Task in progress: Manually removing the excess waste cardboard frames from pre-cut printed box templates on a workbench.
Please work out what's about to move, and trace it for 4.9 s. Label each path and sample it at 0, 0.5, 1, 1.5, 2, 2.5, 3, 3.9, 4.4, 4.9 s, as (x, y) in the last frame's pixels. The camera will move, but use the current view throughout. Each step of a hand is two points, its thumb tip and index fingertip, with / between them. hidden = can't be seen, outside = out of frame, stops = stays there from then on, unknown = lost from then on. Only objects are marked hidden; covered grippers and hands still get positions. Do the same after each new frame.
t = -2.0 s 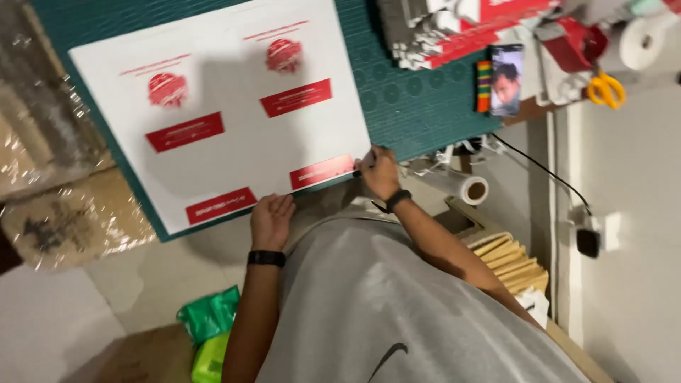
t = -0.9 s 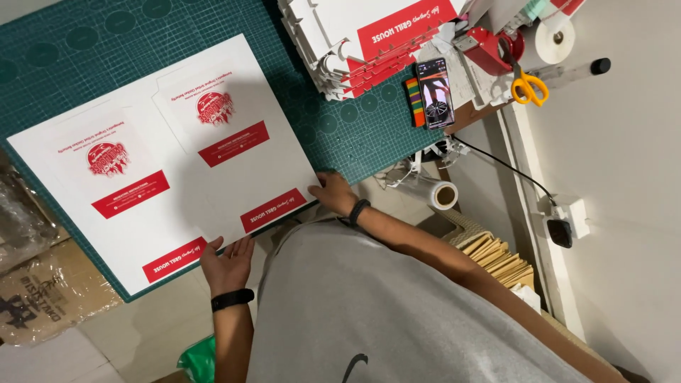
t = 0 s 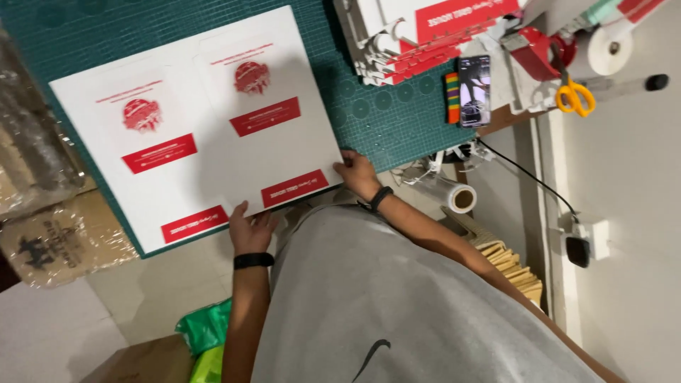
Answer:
white printed die-cut cardboard sheet: (200, 133) (201, 129) (206, 129) (209, 128) (222, 147) (221, 147) (222, 144) (208, 131) (218, 126) (212, 133)
white and red box template: (265, 116) (264, 116) (266, 114) (259, 119) (275, 130) (268, 128) (271, 126) (264, 132) stops
left hand: (247, 202)/(255, 207) (249, 203)/(254, 205) (248, 209)/(252, 211) (266, 198)/(269, 203) (294, 200)/(291, 201) (283, 201)/(288, 201) (291, 208)/(288, 207) (317, 197)/(322, 138) (325, 198)/(320, 137) (331, 190)/(318, 135)
right hand: (332, 164)/(339, 155) (330, 163)/(339, 152) (328, 155)/(341, 144) (304, 171)/(304, 159) (327, 163)/(320, 137) (283, 204)/(253, 156) (296, 196)/(250, 157) (339, 187)/(325, 206) (338, 187)/(327, 211) (326, 185)/(328, 204)

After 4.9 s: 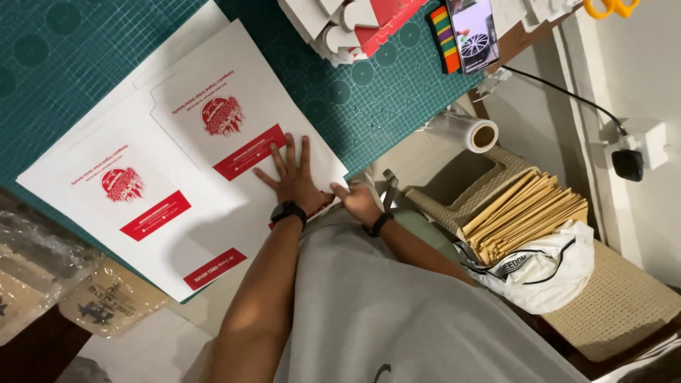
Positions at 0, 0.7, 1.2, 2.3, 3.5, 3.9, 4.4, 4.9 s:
white printed die-cut cardboard sheet: (194, 176) (190, 175) (186, 179) (182, 176) (175, 179) (178, 181) (179, 175) (164, 179)
left hand: (338, 191)/(304, 137) (329, 203)/(306, 137) (335, 171)/(327, 168) (253, 100)/(179, 95) (251, 87)/(187, 87) (287, 137)/(222, 111) (290, 131)/(228, 111) (273, 140)/(219, 122)
right hand: (331, 183)/(340, 200) (324, 201)/(339, 213) (335, 236)/(346, 215) (251, 99)/(255, 104) (212, 79)/(216, 70) (255, 86)/(258, 107) (264, 80)/(286, 105) (224, 109)/(232, 114)

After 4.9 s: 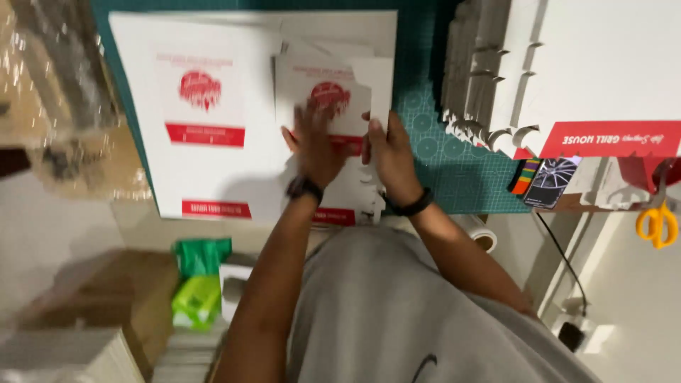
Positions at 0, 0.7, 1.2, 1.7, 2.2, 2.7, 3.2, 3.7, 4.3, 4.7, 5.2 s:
white printed die-cut cardboard sheet: (261, 122) (255, 127) (216, 143) (200, 163) (263, 134) (270, 139) (266, 140) (263, 140) (271, 134) (266, 135) (269, 126)
left hand: (356, 148)/(327, 104) (276, 70)/(270, 50) (238, 150)/(222, 156) (213, 156)/(190, 151) (254, 226)/(254, 233) (258, 220)/(259, 219) (292, 214)/(281, 212) (289, 225)/(285, 228) (281, 222)/(273, 229) (261, 217)/(273, 247) (298, 228)/(288, 228)
right hand: (373, 121)/(363, 121) (335, 149)/(330, 142) (279, 147)/(288, 162) (276, 145)/(285, 159) (291, 162)/(292, 176) (279, 211)/(295, 218) (280, 221)/(305, 222) (268, 224)/(290, 232) (285, 215)/(295, 223) (287, 222)/(299, 221) (380, 213)/(392, 214)

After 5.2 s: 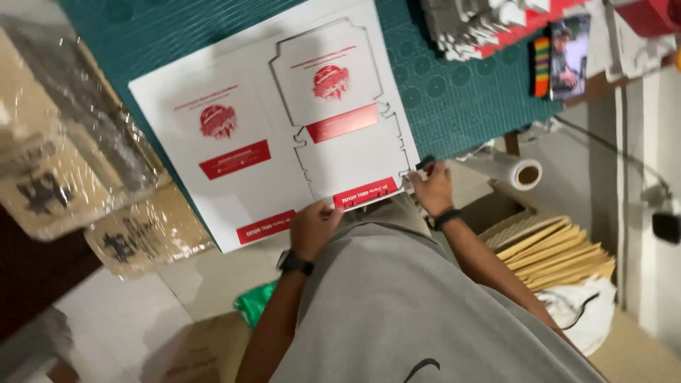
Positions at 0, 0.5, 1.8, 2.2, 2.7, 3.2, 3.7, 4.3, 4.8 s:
white printed die-cut cardboard sheet: (282, 130) (291, 128) (286, 132) (278, 140) (291, 134) (295, 144) (288, 152) (284, 150) (294, 144)
white and red box template: (343, 123) (338, 123) outside outside outside outside outside hidden hidden
left hand: (342, 211)/(333, 216) (390, 207)/(385, 202) (357, 205)/(353, 211) (288, 225)/(290, 225) (301, 222)/(304, 227) (307, 229)/(311, 229) (297, 239)/(308, 236) (276, 257)/(264, 264) (219, 182)/(192, 178)
right hand: (412, 171)/(424, 168) (421, 187)/(428, 183) outside outside (501, 100)/(499, 109) (317, 224)/(273, 206) (315, 224)/(261, 200) (295, 218)/(266, 195) (303, 179)/(293, 166)

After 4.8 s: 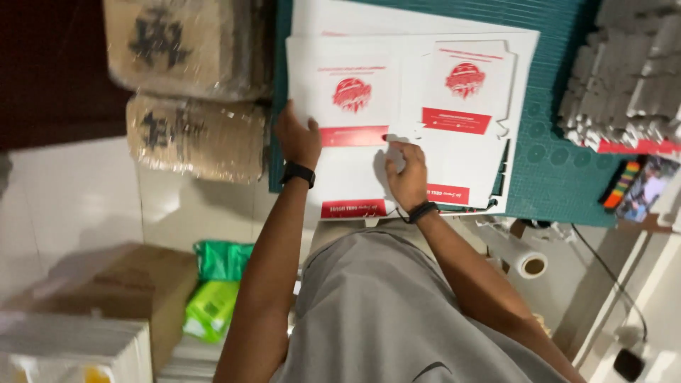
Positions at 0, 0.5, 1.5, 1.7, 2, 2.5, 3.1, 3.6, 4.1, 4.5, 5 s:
white printed die-cut cardboard sheet: (404, 126) (398, 120) (393, 103) (400, 115) (401, 120) (400, 118) (405, 123) (401, 129) (391, 132) (399, 127) (396, 127)
left hand: (310, 121)/(291, 103) (311, 88)/(294, 98) (319, 86)/(311, 80) (324, 90)/(311, 81) (290, 90)/(309, 107) (286, 118)/(289, 145) (317, 135)/(300, 135) (307, 188)/(290, 187) (305, 188)/(294, 196) (317, 189)/(296, 192) (323, 200)/(306, 200)
right hand: (391, 160)/(393, 144) (339, 111)/(338, 120) (311, 87)/(316, 101) (321, 91)/(322, 102) (316, 138)/(325, 150) (318, 137)/(323, 145) (322, 145)/(327, 158) (325, 194)/(336, 201) (318, 197)/(331, 196) (326, 194)/(339, 192) (323, 191)/(335, 186)

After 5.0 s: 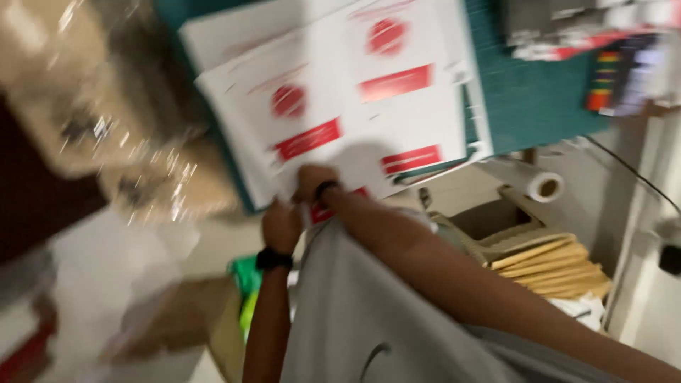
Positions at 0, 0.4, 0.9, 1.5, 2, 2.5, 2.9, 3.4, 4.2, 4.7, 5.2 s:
white printed die-cut cardboard sheet: (346, 106) (351, 109) (345, 109) (358, 103) (350, 101) (339, 109) (343, 104) (350, 100) (342, 82) (397, 178) (347, 106)
left hand: (300, 204)/(286, 208) (304, 219)/(297, 227) (306, 219)/(311, 224) (303, 214)/(306, 223) (298, 211)/(304, 226) (298, 215)/(298, 229) (300, 186)/(270, 174) (323, 78)/(268, 85) (337, 113)/(300, 101) (343, 115)/(299, 90) (368, 187)/(336, 133)
right hand: (294, 197)/(307, 187) (285, 205)/(298, 205) (294, 222)/(314, 207) (304, 218)/(319, 207) (306, 212)/(317, 203) (297, 206)/(302, 201) (346, 88)/(358, 63) (333, 76)/(343, 75) (349, 71)/(346, 103) (425, 162)/(421, 182) (402, 173)/(400, 185)

